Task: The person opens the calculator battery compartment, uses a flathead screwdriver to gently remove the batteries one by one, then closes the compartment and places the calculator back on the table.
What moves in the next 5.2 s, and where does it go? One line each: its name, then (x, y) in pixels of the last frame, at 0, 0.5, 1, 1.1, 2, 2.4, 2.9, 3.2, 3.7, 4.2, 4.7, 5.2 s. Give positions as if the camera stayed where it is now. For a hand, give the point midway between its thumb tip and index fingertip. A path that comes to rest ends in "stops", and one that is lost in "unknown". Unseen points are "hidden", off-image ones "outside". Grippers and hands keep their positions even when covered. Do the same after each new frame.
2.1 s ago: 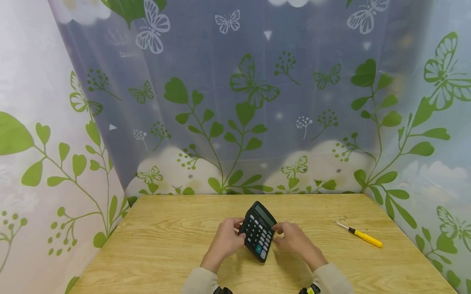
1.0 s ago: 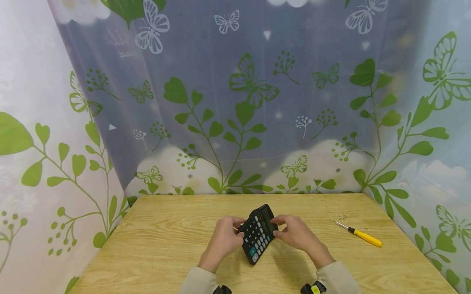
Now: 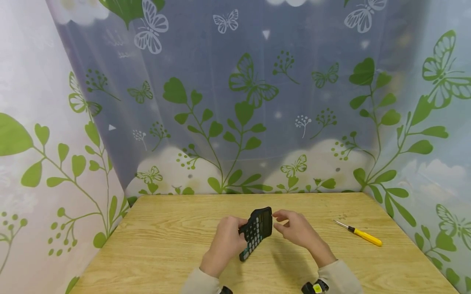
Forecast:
black calculator: (255, 232) (261, 232) (264, 230) (265, 230) (270, 239) (270, 241) (270, 244) (266, 249) (266, 251) (267, 250) (265, 256) (260, 261)
left hand: (245, 224) (251, 229) (254, 232) (254, 232) (271, 246) (275, 251) (276, 252) (263, 242) (249, 232) (249, 234) (247, 235) (241, 233)
right hand: (271, 217) (274, 212) (275, 212) (275, 213) (275, 218) (274, 222) (275, 223) (275, 224) (276, 226) (275, 225) (270, 229) (265, 234)

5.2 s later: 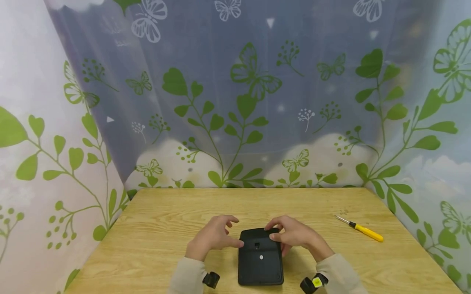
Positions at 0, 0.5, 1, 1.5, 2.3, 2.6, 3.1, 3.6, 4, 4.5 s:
black calculator: (261, 256) (257, 259) (256, 258) (257, 256) (256, 246) (255, 246) (255, 246) (257, 242) (258, 240) (260, 240)
left hand: (242, 228) (239, 229) (239, 231) (241, 231) (242, 222) (242, 222) (241, 222) (243, 220) (245, 218) (247, 217)

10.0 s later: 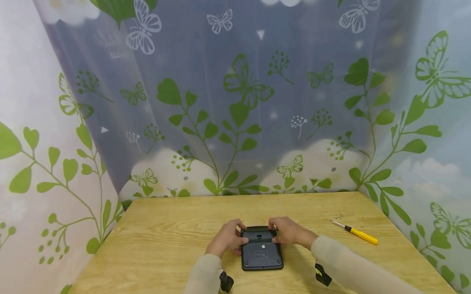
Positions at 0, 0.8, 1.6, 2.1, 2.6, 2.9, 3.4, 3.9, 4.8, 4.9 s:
right hand: (269, 233) (266, 231) (257, 229) stops

